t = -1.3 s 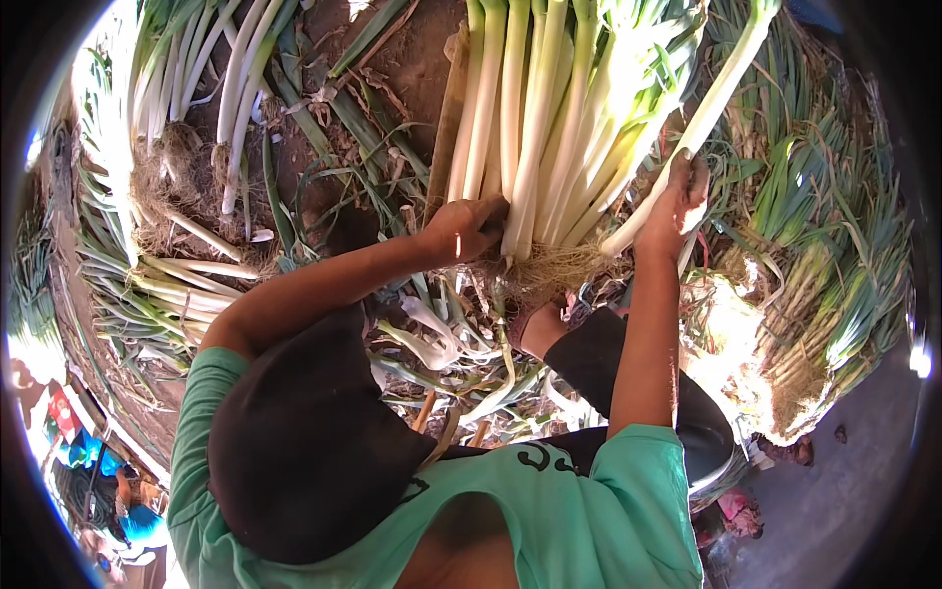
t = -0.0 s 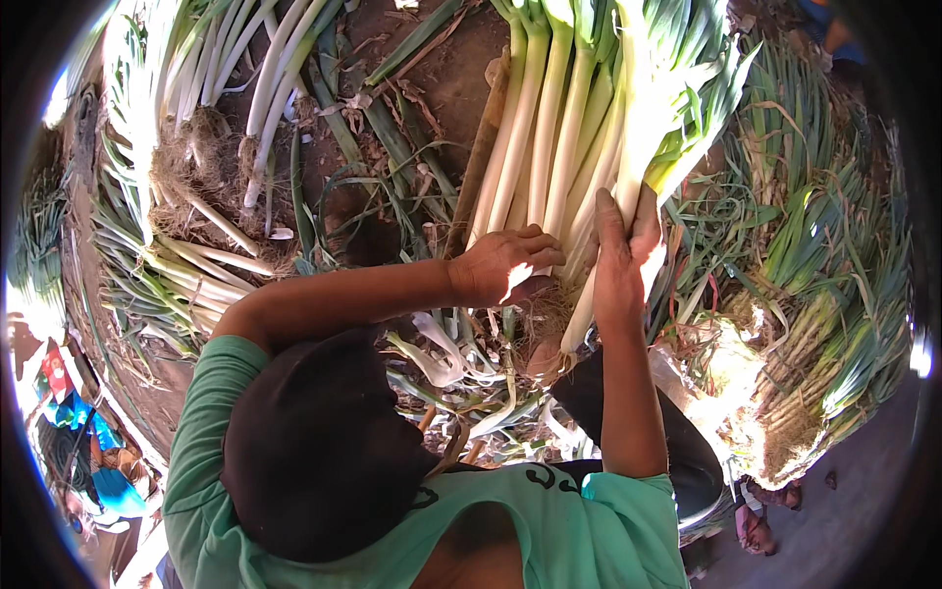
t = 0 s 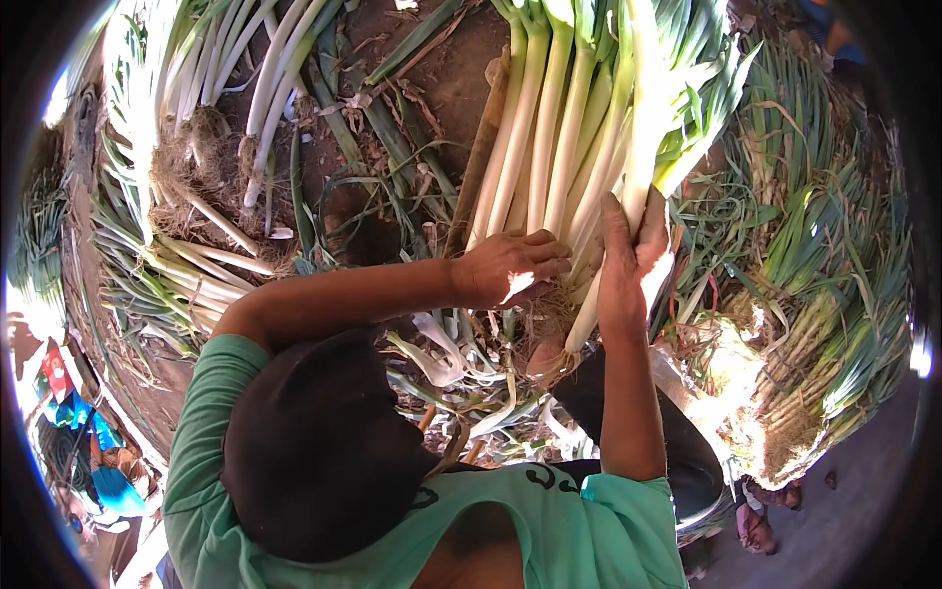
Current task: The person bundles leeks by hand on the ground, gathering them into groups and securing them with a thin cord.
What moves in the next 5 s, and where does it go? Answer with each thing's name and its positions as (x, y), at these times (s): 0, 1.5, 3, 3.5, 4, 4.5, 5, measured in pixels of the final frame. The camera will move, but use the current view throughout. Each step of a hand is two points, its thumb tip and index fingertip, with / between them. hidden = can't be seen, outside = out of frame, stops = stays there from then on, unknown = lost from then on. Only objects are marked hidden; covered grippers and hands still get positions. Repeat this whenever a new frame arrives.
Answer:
single long leek: (636, 180) (620, 159) hidden hidden hidden hidden hidden
bunch of three leeks: (274, 80) (274, 80) (250, 81) (298, 89) (351, 89) (332, 154) (494, 116)
left hand: (547, 293)/(563, 269) (522, 292)/(550, 285) (307, 82)/(320, 88) (367, 77)/(376, 99) (412, 172)/(420, 187) (382, 113)/(419, 132) (539, 111)/(522, 105)
right hand: (610, 194)/(635, 173) (630, 185)/(661, 172) (594, 150)/(621, 133) (352, 223)/(383, 204) (412, 208)/(425, 196) (387, 302)/(400, 264) (453, 267)/(517, 203)

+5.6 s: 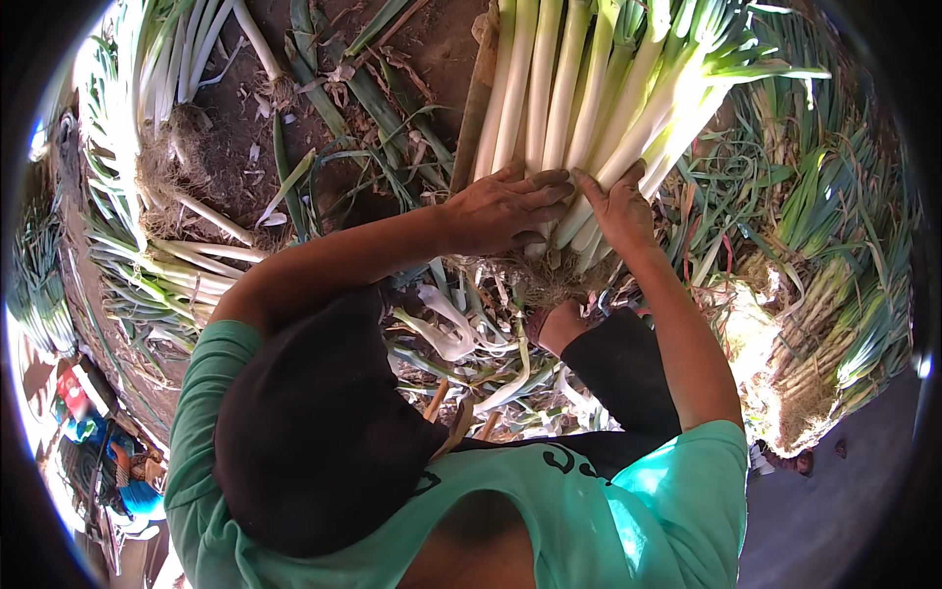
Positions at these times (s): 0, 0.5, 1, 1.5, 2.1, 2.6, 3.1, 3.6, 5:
bunch of three leeks: (636, 135) (663, 127) (643, 111) (619, 83) (613, 113) (623, 128) (599, 117) (620, 116) hidden
left hand: (536, 244)/(572, 208) (534, 208)/(560, 203) (579, 260)/(600, 244) (582, 272)/(612, 259) (580, 287)/(601, 274) (507, 116)/(515, 106) (480, 194)/(479, 180) (522, 171)/(494, 144) (535, 167)/(511, 169)
right hand: (603, 182)/(610, 147) (625, 149)/(632, 167) (666, 47)/(680, 53) (640, 12)/(660, 3) (631, 39)/(616, 7) (657, 53)/(654, 33) (580, 66)/(603, 58) (636, 46)/(639, 41) (608, 85)/(628, 84)

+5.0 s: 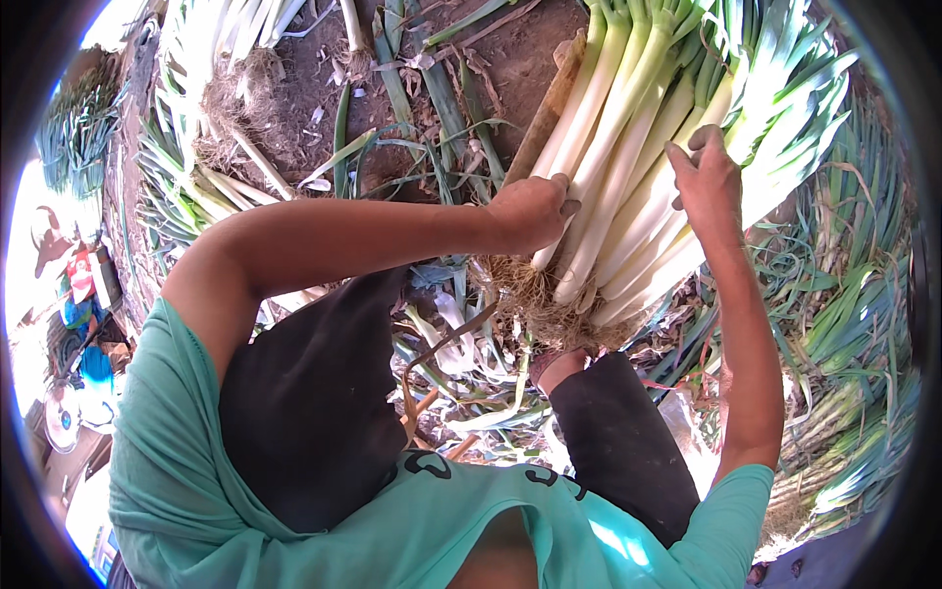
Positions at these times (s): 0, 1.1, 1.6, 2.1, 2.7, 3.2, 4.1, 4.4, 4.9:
left hand: (577, 206)/(554, 202) (580, 193)/(556, 139) (582, 200)/(540, 130) (601, 223)/(547, 125) (599, 224)/(543, 131) (598, 225)/(541, 132) (602, 237)/(552, 142) (473, 139)/(468, 130) (239, 42)/(206, 44)
right hand: (671, 142)/(691, 145) (622, 131)/(643, 122) (627, 135)/(651, 132) (613, 124)/(636, 129) (681, 176)/(701, 180) (637, 164)/(640, 175) (641, 123)/(628, 88) (641, 119)/(631, 90) (642, 125)/(639, 96)

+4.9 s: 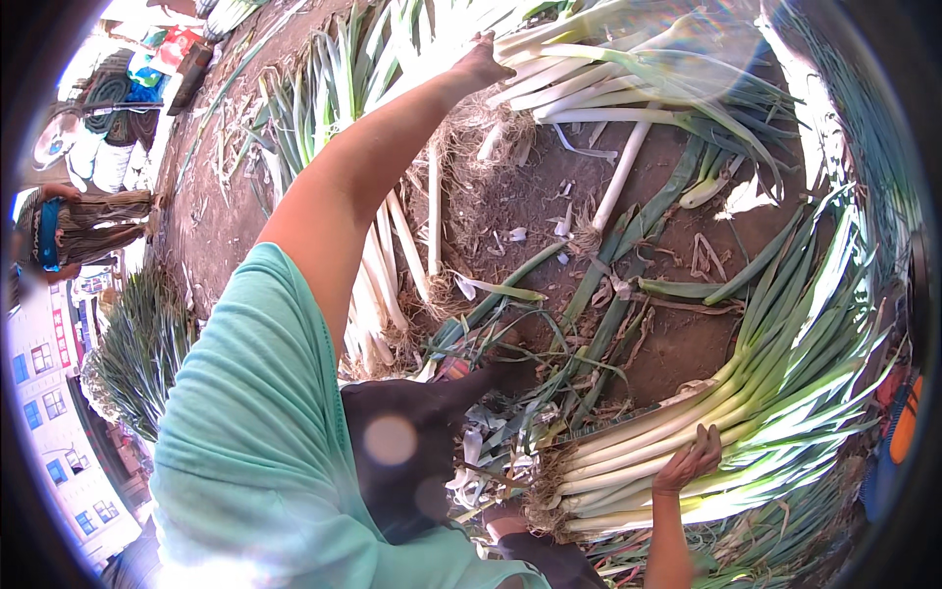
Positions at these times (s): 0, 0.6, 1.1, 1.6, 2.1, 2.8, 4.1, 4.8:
handful of leeks with roots: (530, 59) (549, 65) (559, 189) (571, 191) (572, 220) (296, 182) (290, 216) (290, 216)
long leek with fanned leaves: (618, 62) (618, 62) (645, 189) (632, 226) (612, 226) (590, 226) stops
left hand: (516, 74)/(489, 33) (541, 96)/(523, 79) (560, 274)/(548, 258) (570, 285)/(548, 247) (573, 298)/(563, 276) (311, 248)/(301, 229) (476, 127)/(479, 147) (402, 105)/(393, 94)
right hand: (689, 446)/(703, 426) (687, 447)/(702, 429) (689, 446)/(703, 426) (691, 446)/(706, 423) (696, 441)/(708, 421) (569, 453)/(574, 440) (536, 403)/(540, 393) (513, 356)/(533, 344)

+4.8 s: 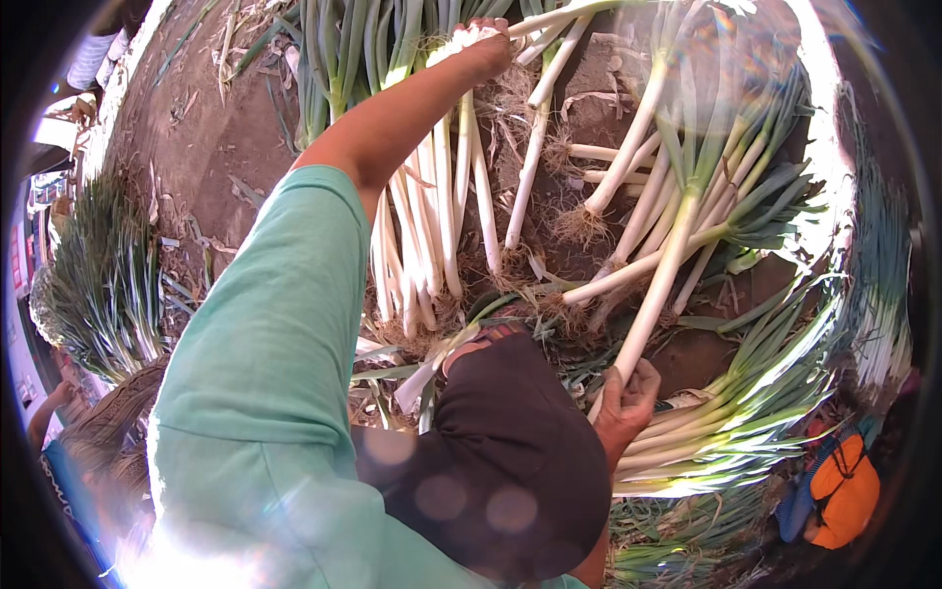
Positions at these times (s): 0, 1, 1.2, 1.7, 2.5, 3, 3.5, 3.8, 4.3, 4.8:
thick leek with green top: (670, 265) (611, 316) (600, 325) (683, 513) (646, 461) (643, 448) hidden hidden hidden hidden
thick leek with green top: (548, 21) (587, 306) (581, 312) (684, 503) (643, 451) (639, 436) hidden hidden hidden hidden
small bunch of thick leeks: hidden hidden hidden hidden hidden hidden (629, 141) (629, 141) (623, 119) (656, 133)
left hand: (509, 48)/(500, 31) (628, 302)/(611, 321) (648, 283)/(645, 293) (633, 492)/(654, 493) (540, 492)/(545, 497) (557, 492)/(564, 498) (601, 165)/(616, 154) (571, 82)/(546, 46) (633, 142)/(617, 127) (655, 177)/(632, 141)
right hand: (616, 366)/(629, 356) (564, 423)/(594, 397) (549, 425)/(601, 409) (676, 500)/(687, 518) (621, 459)/(635, 471) (649, 457)/(663, 450) (648, 460)/(660, 448) (654, 464)/(671, 467) (651, 467)/(670, 469) (647, 470)/(667, 463)

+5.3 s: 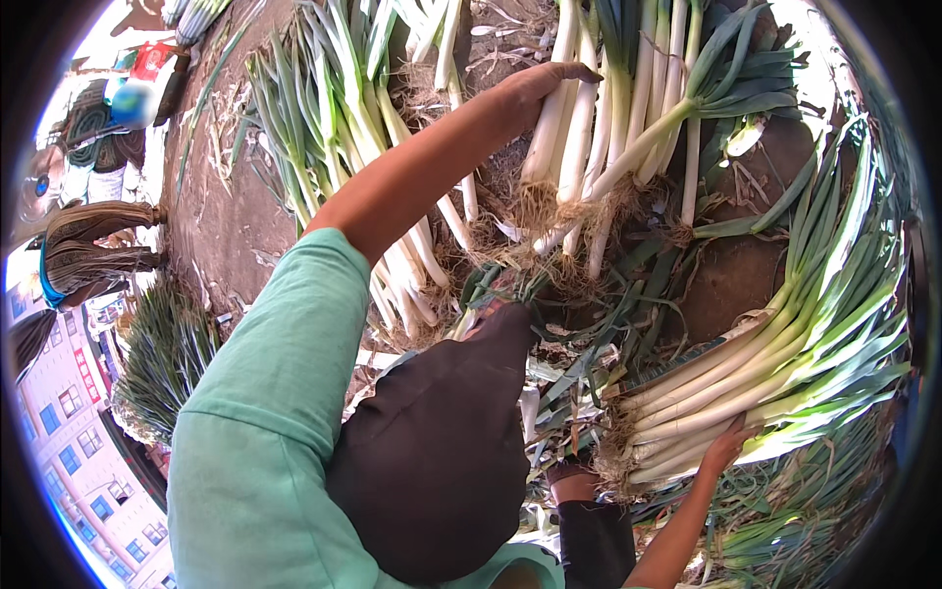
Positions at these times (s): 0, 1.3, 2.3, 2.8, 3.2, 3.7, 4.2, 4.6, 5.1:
small bunch of thick leeks: (568, 88) (593, 206) (560, 268) (752, 415) (735, 389) (733, 393) (712, 398) (731, 390) (720, 413)
left hand: (603, 85)/(594, 94) (604, 270)/(596, 254) (574, 187)/(580, 199) (792, 399)/(796, 359) (627, 419)/(666, 416) (638, 418)/(673, 419) (629, 413)/(653, 412) (625, 412)/(649, 412) (629, 413)/(658, 414)
right hand: (737, 431)/(755, 413) (632, 330)/(631, 318) (508, 404)/(559, 380) (674, 425)/(723, 423) (699, 414)/(715, 417) (751, 405)/(762, 414) (727, 399)/(753, 406) (717, 391)/(756, 415) (738, 424)/(753, 440)

